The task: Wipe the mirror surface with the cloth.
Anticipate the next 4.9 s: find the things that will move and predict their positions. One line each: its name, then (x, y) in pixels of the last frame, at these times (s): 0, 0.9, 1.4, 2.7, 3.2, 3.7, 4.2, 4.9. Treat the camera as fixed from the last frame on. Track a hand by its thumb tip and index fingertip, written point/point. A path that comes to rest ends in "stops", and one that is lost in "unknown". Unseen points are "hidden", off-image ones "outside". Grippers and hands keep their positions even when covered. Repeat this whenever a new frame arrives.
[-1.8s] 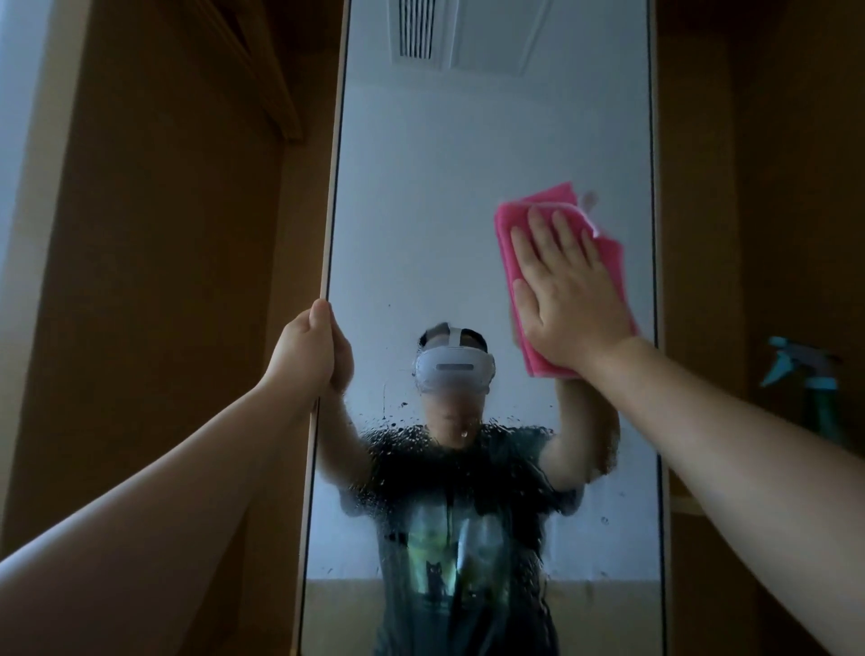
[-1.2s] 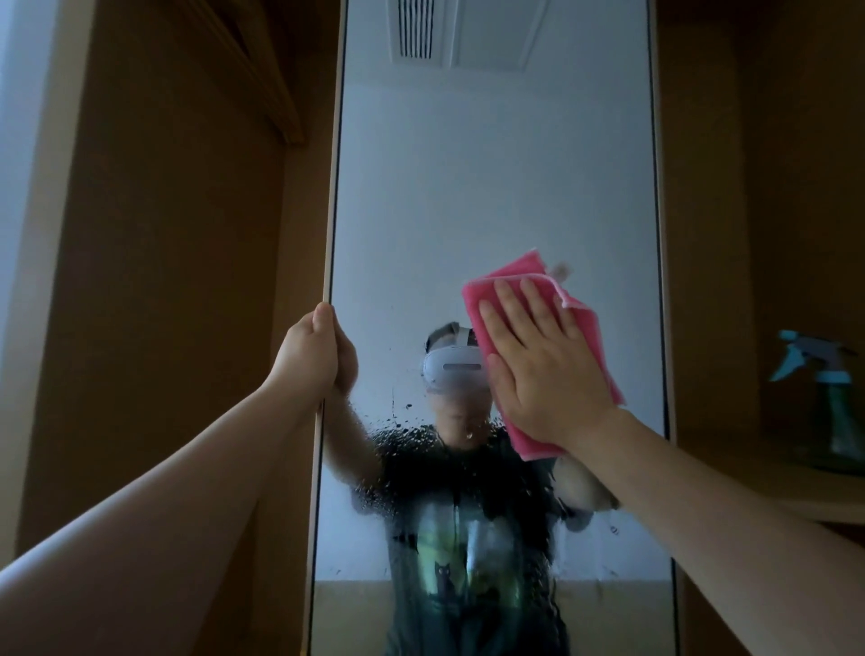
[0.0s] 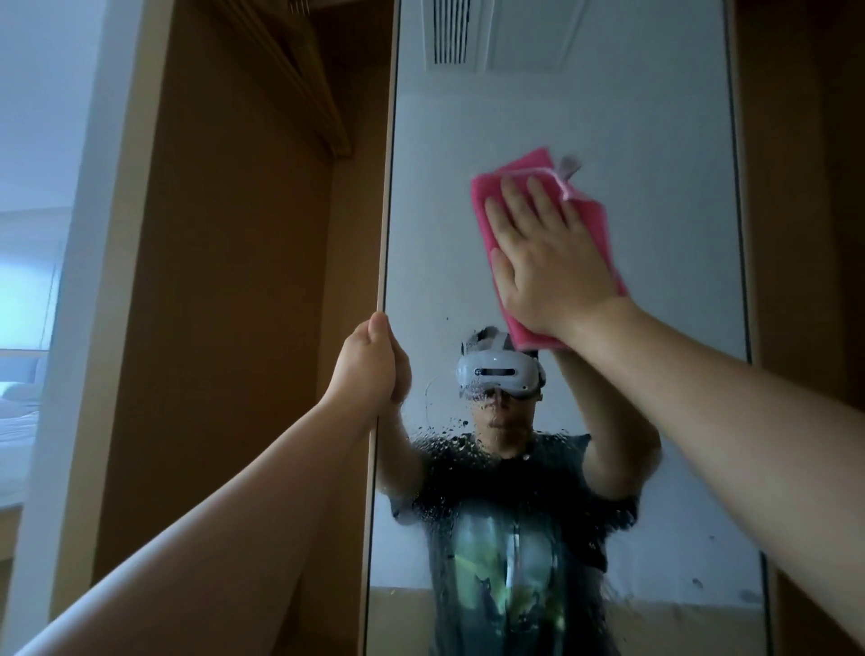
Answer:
pink cleaning cloth: (545, 250) (499, 329) (481, 192) (446, 421) (436, 432) (423, 482) (422, 607) (487, 471)
left hand: (368, 312)/(400, 344) (370, 394)/(394, 438) (372, 393)/(387, 435) (362, 476)/(386, 511) (362, 510)/(386, 545) (348, 515)/(389, 536) (338, 513)/(381, 535) (361, 509)/(381, 542)
right hand: (498, 250)/(497, 199) (450, 332)/(441, 281) (431, 179)/(438, 131) (401, 424)/(392, 369) (384, 430)/(392, 372) (370, 479)/(390, 416) (372, 617)/(378, 542) (440, 470)/(441, 409)

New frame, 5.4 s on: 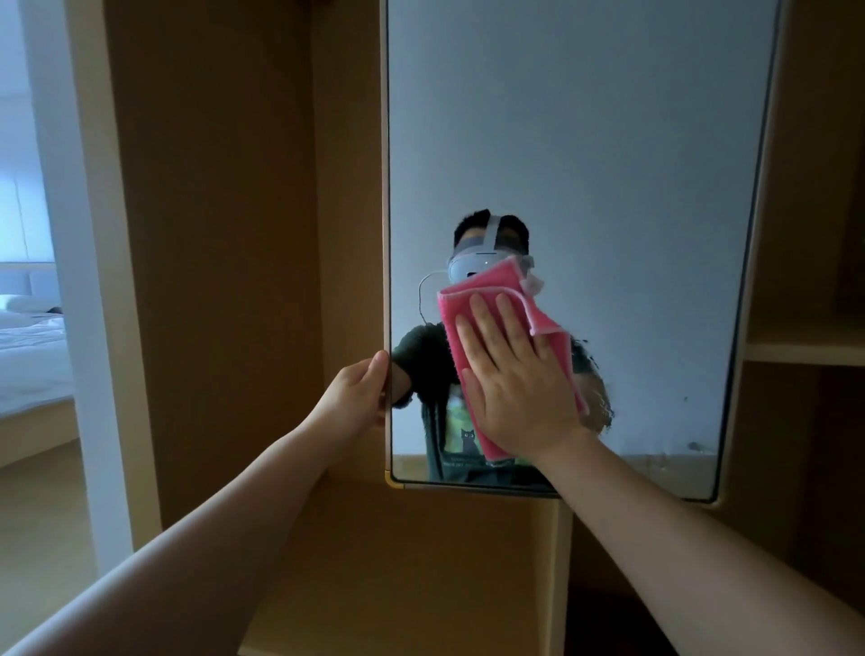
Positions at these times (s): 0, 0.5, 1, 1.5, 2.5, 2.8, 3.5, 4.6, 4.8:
pink cleaning cloth: (508, 358) (519, 429) (561, 367) (620, 315) (677, 361) (685, 329) (660, 434) (450, 473) (443, 487)
right hand: (465, 366)/(465, 309) (481, 446)/(474, 389) (526, 378)/(513, 324) (581, 325)/(582, 266) (632, 360)/(645, 300) (640, 326)/(658, 266) (613, 430)/(639, 376) (429, 500)/(401, 485) (403, 460)/(396, 445)

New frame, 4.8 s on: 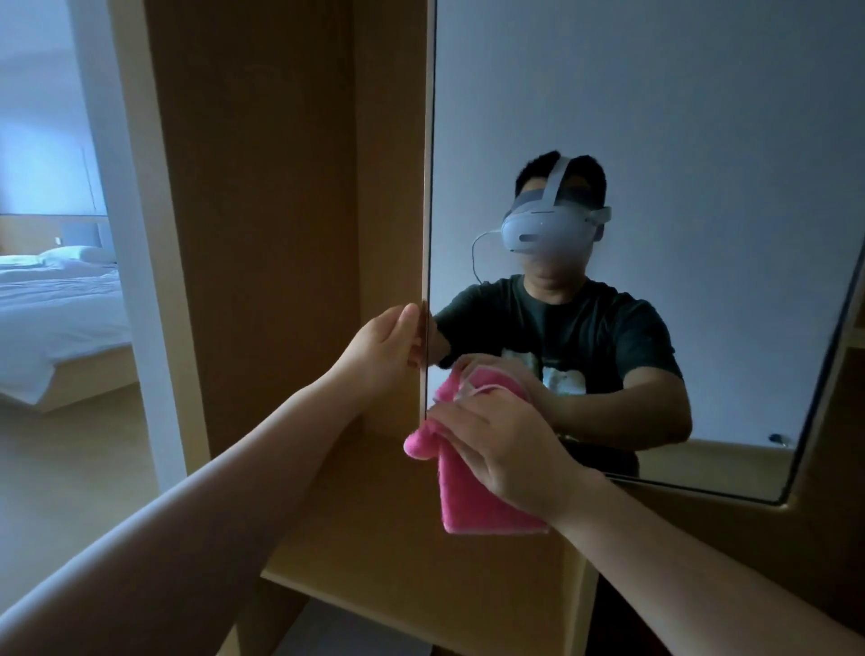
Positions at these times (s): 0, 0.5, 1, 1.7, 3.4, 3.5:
pink cleaning cloth: (476, 463) (452, 14) outside outside outside outside
left hand: (412, 302)/(428, 331) outside/(439, 9) outside outside outside outside
right hand: (435, 432)/(429, 415) outside outside outside outside outside

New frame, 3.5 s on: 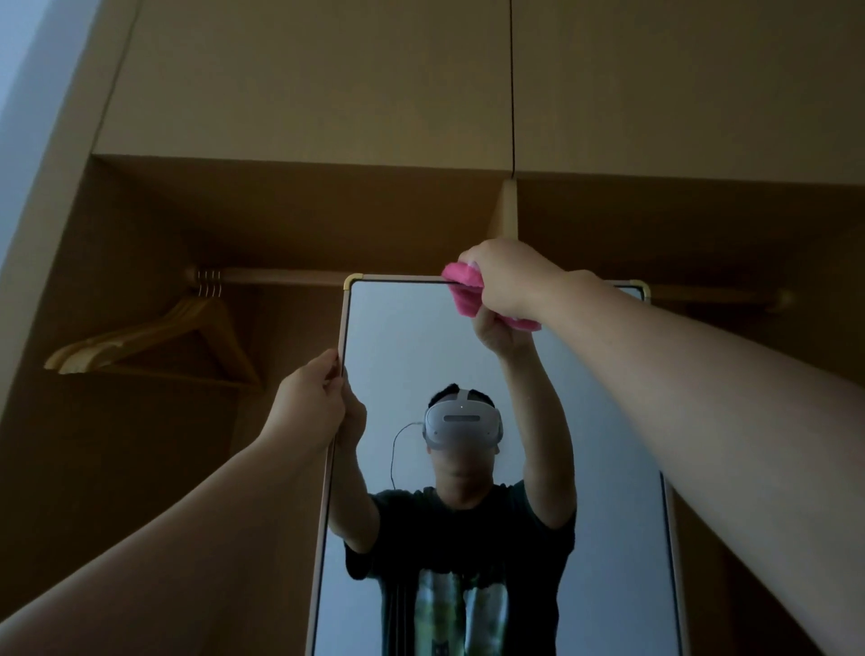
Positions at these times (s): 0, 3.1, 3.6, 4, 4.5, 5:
pink cleaning cloth: (474, 287) (657, 441) (659, 485) (663, 530) (669, 582) (669, 628)
left hand: (340, 373)/(347, 358) (327, 451)/(339, 445) (323, 468)/(330, 447) (327, 516)/(333, 515) (318, 623)/(327, 591) outside/(336, 649)
right hand: (474, 298)/(471, 291) (646, 454)/(646, 400) (651, 495)/(651, 451) (644, 542)/(649, 496) (649, 592)/(653, 547) (650, 649)/(657, 583)

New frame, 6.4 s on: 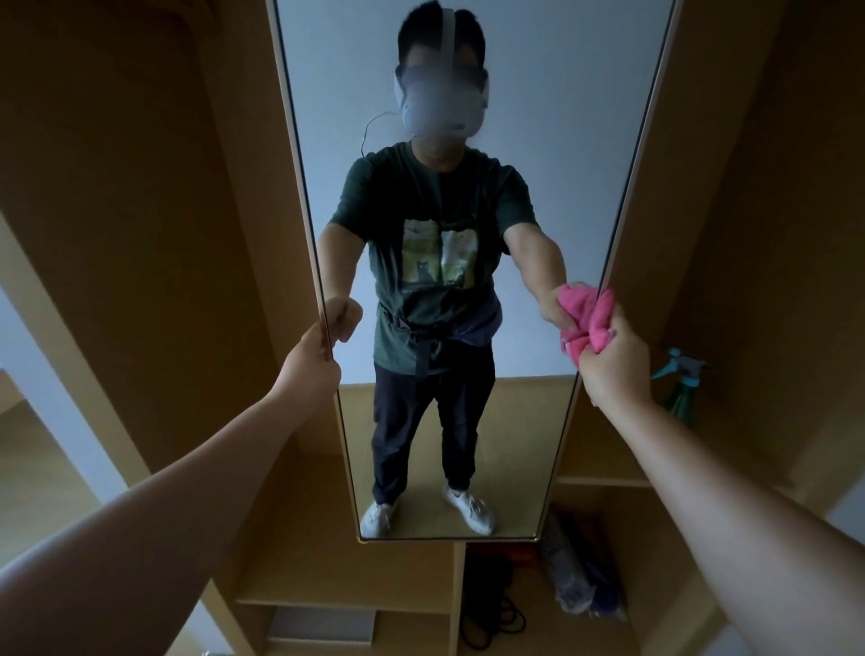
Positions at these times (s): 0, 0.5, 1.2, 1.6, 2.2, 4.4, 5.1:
pink cleaning cloth: (596, 325) (585, 360) (579, 389) (574, 412) (565, 457) (526, 498) (367, 299)
left hand: (317, 369)/(352, 329) (327, 378)/(345, 346) (334, 401)/(344, 377) (335, 428)/(345, 397) (343, 466)/(340, 425) (380, 490)/(396, 479) (356, 294)/(354, 274)
right hand: (574, 338)/(593, 302) (574, 373)/(586, 332) (567, 401)/(568, 371) (558, 430)/(565, 396) (560, 464)/(557, 433) (510, 491)/(507, 464) (410, 278)/(420, 274)

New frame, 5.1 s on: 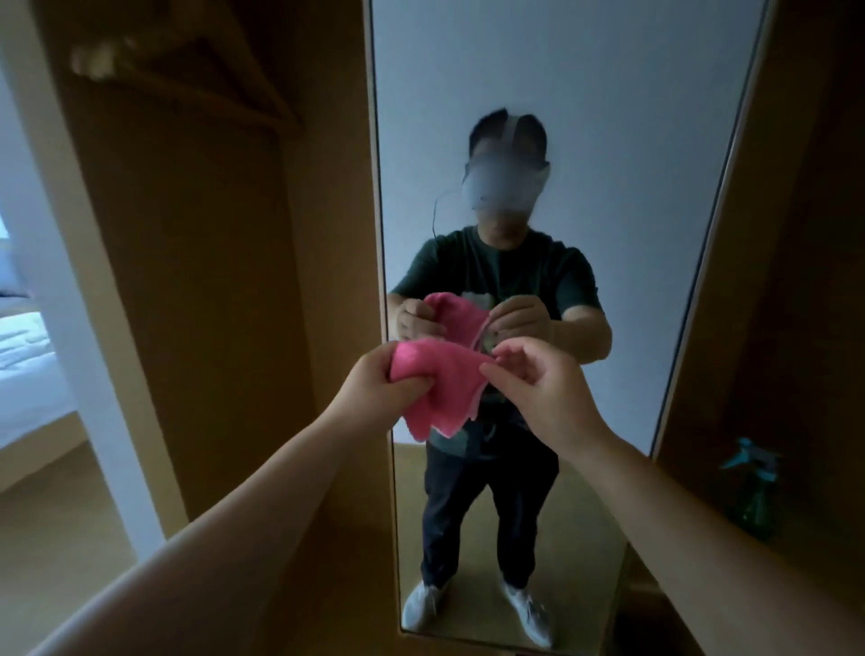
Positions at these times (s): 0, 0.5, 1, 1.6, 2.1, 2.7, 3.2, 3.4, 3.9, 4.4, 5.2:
pink cleaning cloth: (438, 385) (292, 71) outside outside (375, 58) (378, 150) (381, 199) (380, 213) (381, 232) (380, 265) (382, 344)
left hand: (427, 380)/(426, 361) (278, 55)/(268, 43) outside outside (387, 4)/(368, 11) (385, 112)/(379, 125) (401, 214)/(385, 175) (397, 236)/(374, 191) (398, 259)/(371, 201) (394, 293)/(374, 246) (402, 387)/(375, 321)
right hand: (482, 368)/(490, 363) (417, 136)/(414, 130) (549, 8)/(541, 6) (768, 9)/outside (750, 85)/(716, 129) (730, 173)/(693, 213) (712, 232)/(684, 275) (708, 253)/(681, 296) (703, 282)/(673, 314) (690, 310)/(660, 334) (670, 386)/(639, 387)

